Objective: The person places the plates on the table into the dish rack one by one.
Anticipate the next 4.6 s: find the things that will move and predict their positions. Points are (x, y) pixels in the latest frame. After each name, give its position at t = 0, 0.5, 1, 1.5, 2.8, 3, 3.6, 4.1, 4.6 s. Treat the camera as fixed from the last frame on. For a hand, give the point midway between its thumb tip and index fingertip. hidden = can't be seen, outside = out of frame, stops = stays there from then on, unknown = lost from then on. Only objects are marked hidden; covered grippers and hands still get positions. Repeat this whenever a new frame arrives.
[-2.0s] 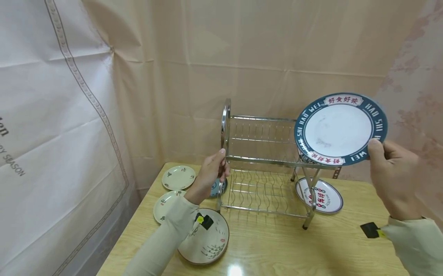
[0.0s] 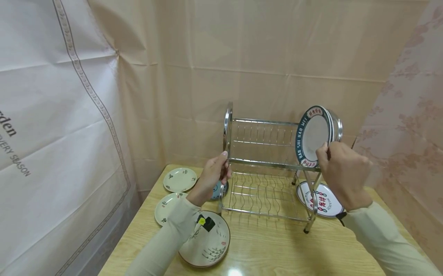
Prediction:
right hand: (330, 154) (326, 152) (326, 153) (321, 153) (333, 152) (336, 153) (349, 158) (357, 166) (359, 176)

